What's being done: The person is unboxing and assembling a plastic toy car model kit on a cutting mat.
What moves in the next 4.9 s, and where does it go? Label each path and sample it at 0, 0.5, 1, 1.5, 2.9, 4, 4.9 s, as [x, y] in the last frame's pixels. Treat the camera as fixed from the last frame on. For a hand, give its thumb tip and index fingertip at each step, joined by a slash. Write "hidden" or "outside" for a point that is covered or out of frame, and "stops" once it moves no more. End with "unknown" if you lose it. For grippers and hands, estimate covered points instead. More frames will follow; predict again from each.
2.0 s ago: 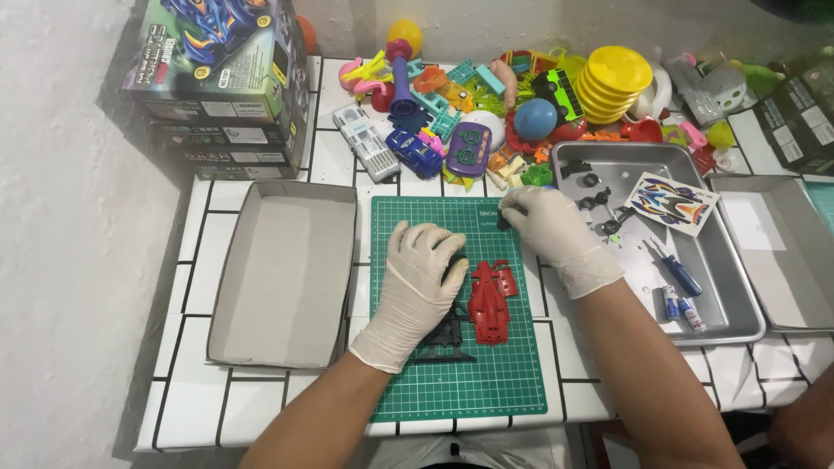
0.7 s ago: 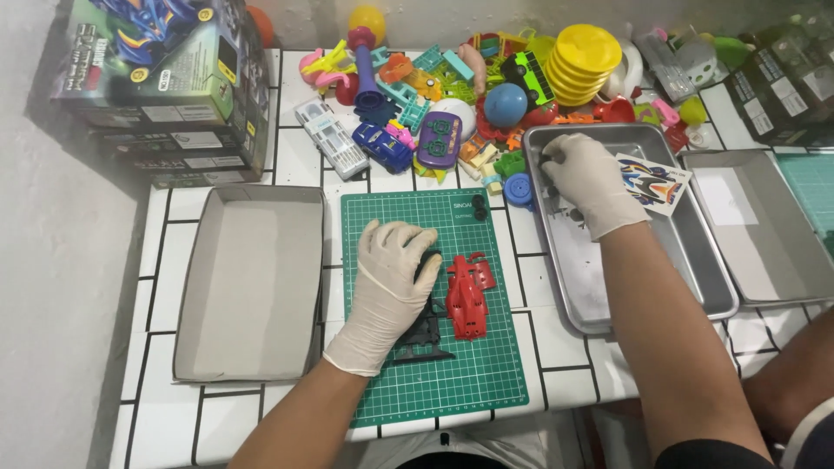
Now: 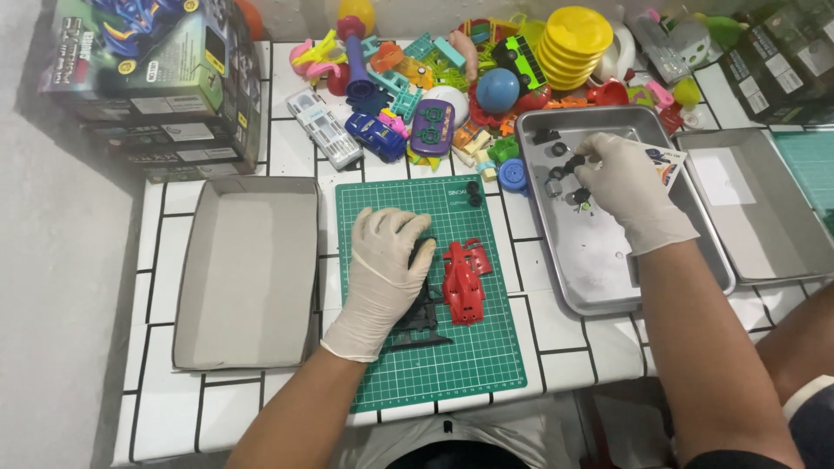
black toy wheel: hidden hidden [517, 185] [440, 237] [453, 184] [464, 195] [463, 197]
black toy wheel: hidden hidden [524, 182] [459, 218] [466, 193] stops
left hand: [433, 243]/[428, 224] [436, 245]/[430, 229] [441, 246]/[433, 211] [449, 246]/[445, 222] [444, 193]/[459, 175] [460, 206]/[466, 180] [461, 209]/[467, 182]
right hand: [583, 174]/[580, 154] [570, 180]/[573, 163] [519, 203]/[523, 181] [455, 227]/[456, 208] [471, 206]/[464, 191] [485, 196]/[475, 180] [488, 195]/[477, 182]

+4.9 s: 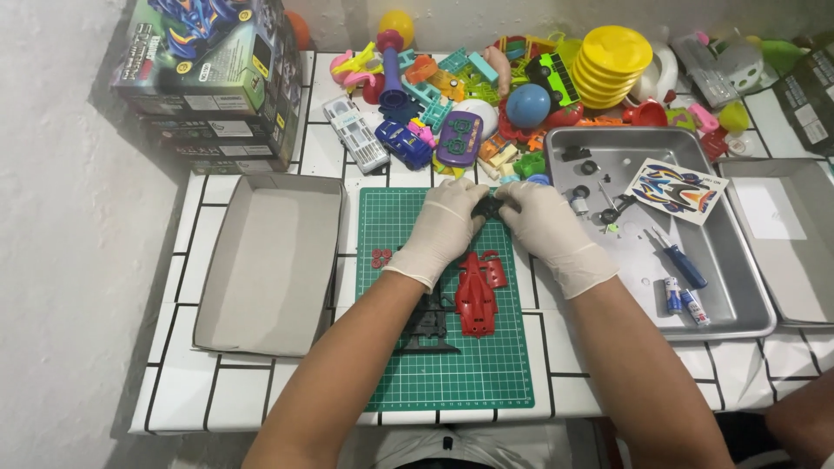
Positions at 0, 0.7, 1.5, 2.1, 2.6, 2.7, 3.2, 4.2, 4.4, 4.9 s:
black rubber tire: [581, 191] [581, 191] [613, 186] [566, 199] [517, 212] [506, 215] [462, 206] hidden hidden hidden
black rubber tire: [609, 215] [609, 215] [609, 215] [609, 218] [532, 217] [512, 217] [469, 210] hidden hidden hidden
left hand: [479, 220]/[488, 195] [436, 214]/[438, 177] [444, 229]/[445, 203] [440, 230]/[443, 208] [443, 231]/[443, 208] [444, 230]/[443, 209] [445, 232]/[444, 210] [467, 242]/[451, 213] [469, 243]/[453, 215] [473, 247]/[455, 214]
right hand: [507, 208]/[498, 195] [614, 180]/[598, 164] [615, 198]/[608, 180] [615, 227]/[601, 214] [556, 223]/[546, 202] [514, 227]/[502, 202] [470, 216]/[457, 204] [463, 200]/[461, 188] [463, 198]/[460, 193] [472, 197]/[456, 194]

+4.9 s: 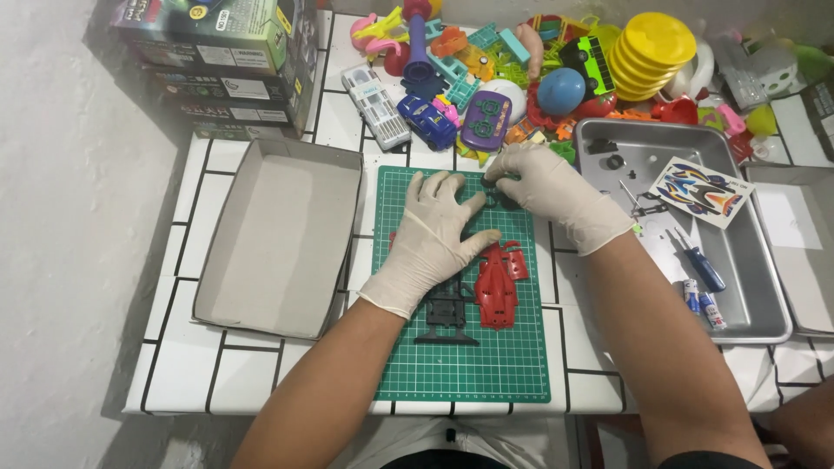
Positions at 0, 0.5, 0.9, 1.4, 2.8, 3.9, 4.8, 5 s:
black rubber tire: [615, 162] [615, 162] [615, 162] [615, 162] [528, 172] [477, 188] stops
black rubber tire: [610, 146] [610, 146] [610, 146] [610, 146] [537, 169] [495, 189] stops
left hand: [504, 236]/[482, 200] [508, 240]/[486, 202] [509, 241]/[489, 203] [498, 218]/[482, 182] [468, 197]/[462, 176] [458, 220]/[472, 202] [464, 228]/[483, 209] [463, 226]/[482, 205]
right hand: [501, 183]/[484, 179] [513, 183]/[492, 187] [518, 182]/[497, 186] [650, 154]/[622, 139] [529, 191]/[519, 163] [500, 202]/[490, 175] [500, 206]/[490, 186] [501, 205]/[493, 188]

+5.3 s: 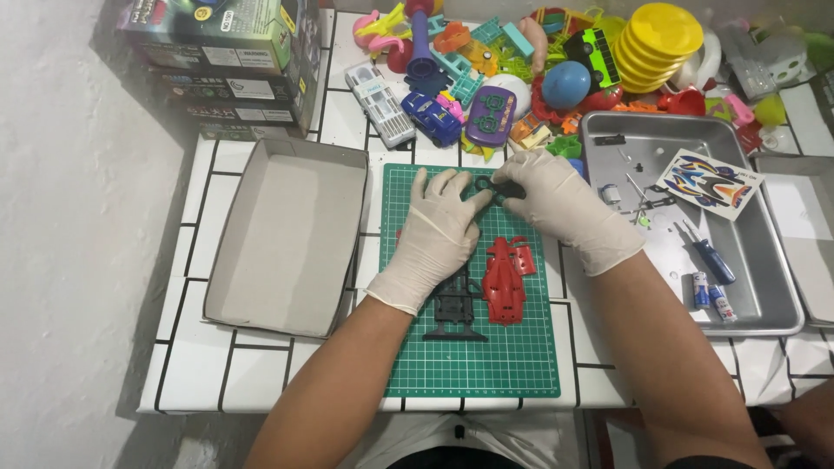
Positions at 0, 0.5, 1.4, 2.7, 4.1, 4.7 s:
left hand: [470, 223]/[491, 199] [468, 222]/[490, 199] [474, 225]/[495, 210] [489, 228]/[502, 205] stops
right hand: [507, 202]/[499, 185] [509, 199]/[500, 181] [534, 179]/[526, 162] [544, 181]/[531, 170] [537, 191]/[516, 176] [545, 187]/[525, 176]

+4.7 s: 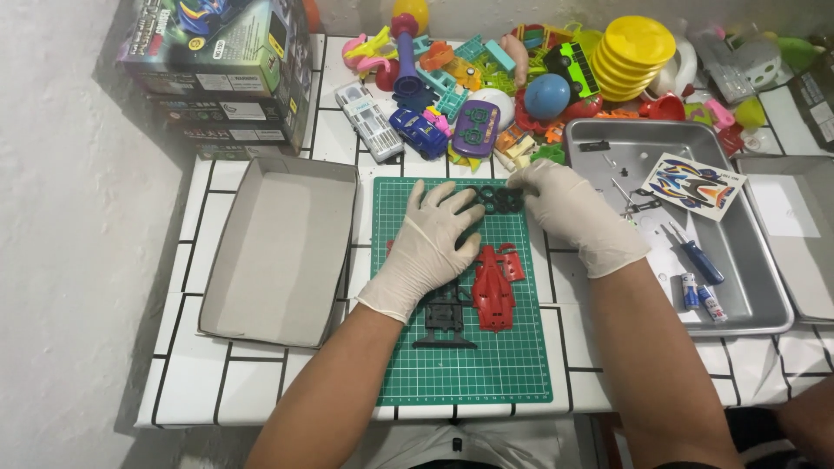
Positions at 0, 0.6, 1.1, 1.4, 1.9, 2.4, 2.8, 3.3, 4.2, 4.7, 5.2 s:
small black plastic clip: [645, 206] [645, 206] [645, 206] [645, 206] [645, 206] [645, 206] [645, 206] [645, 206] [646, 199] [659, 206] [577, 197]
left hand: [476, 235]/[483, 213] [477, 236]/[483, 214] [476, 236]/[483, 212] [475, 236]/[483, 212] [476, 236]/[483, 212] [476, 236]/[484, 213] [478, 236]/[483, 211] [475, 206]/[465, 181] [443, 213]/[446, 211] [441, 212]/[441, 210] [422, 204]/[429, 188]
right hand: [531, 195]/[511, 185] [530, 197]/[512, 188] [525, 210]/[509, 188] [521, 208]/[508, 185] [521, 213]/[506, 188] [517, 208]/[503, 183] [519, 199]/[508, 171] [684, 200]/[668, 176] [658, 205]/[650, 210] [671, 205]/[667, 214] [583, 202]/[578, 203]

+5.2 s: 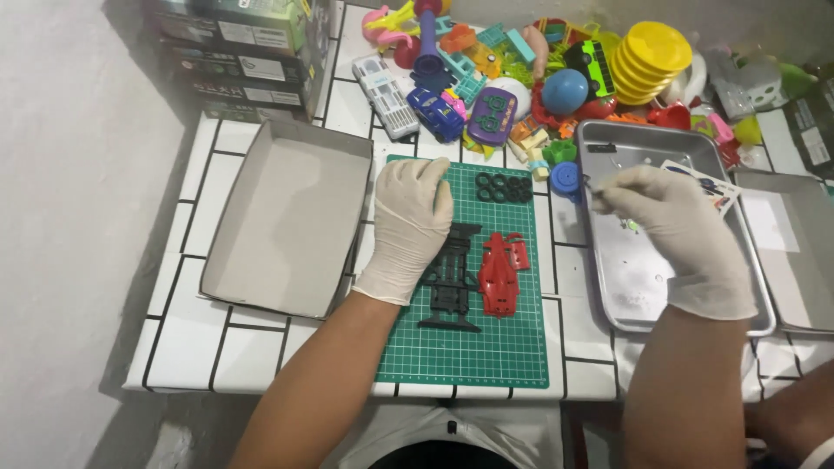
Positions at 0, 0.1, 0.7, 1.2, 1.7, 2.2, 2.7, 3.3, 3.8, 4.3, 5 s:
small black plastic clip: [593, 190] [523, 197] [433, 193] [432, 190] [431, 186] [430, 188] [430, 186] [428, 181] hidden hidden hidden
flat black plastic plate: [601, 149] [601, 149] [601, 149] [601, 149] [598, 148] [495, 161] [439, 177] [452, 182] stops
thin metal axle: [650, 187] [650, 187] [650, 187] [650, 187] [650, 187] [650, 187] [650, 187] [650, 187] [658, 189] [665, 191] [670, 179]
left hand: [439, 183]/[447, 168] [434, 182]/[443, 166] [425, 184]/[428, 172] [421, 185]/[426, 184] [428, 181]/[423, 171] [429, 182]/[425, 171] [423, 181]/[420, 170] [426, 184]/[425, 171] stops
right hand: [599, 195]/[594, 196] [534, 198]/[527, 194] [481, 184]/[472, 173] [633, 168]/[623, 158] [602, 157]/[594, 141] [509, 162]/[497, 156] [450, 177]/[441, 172] [637, 193]/[641, 201] [634, 198]/[639, 208] [647, 207]/[655, 211] [622, 204]/[655, 201]

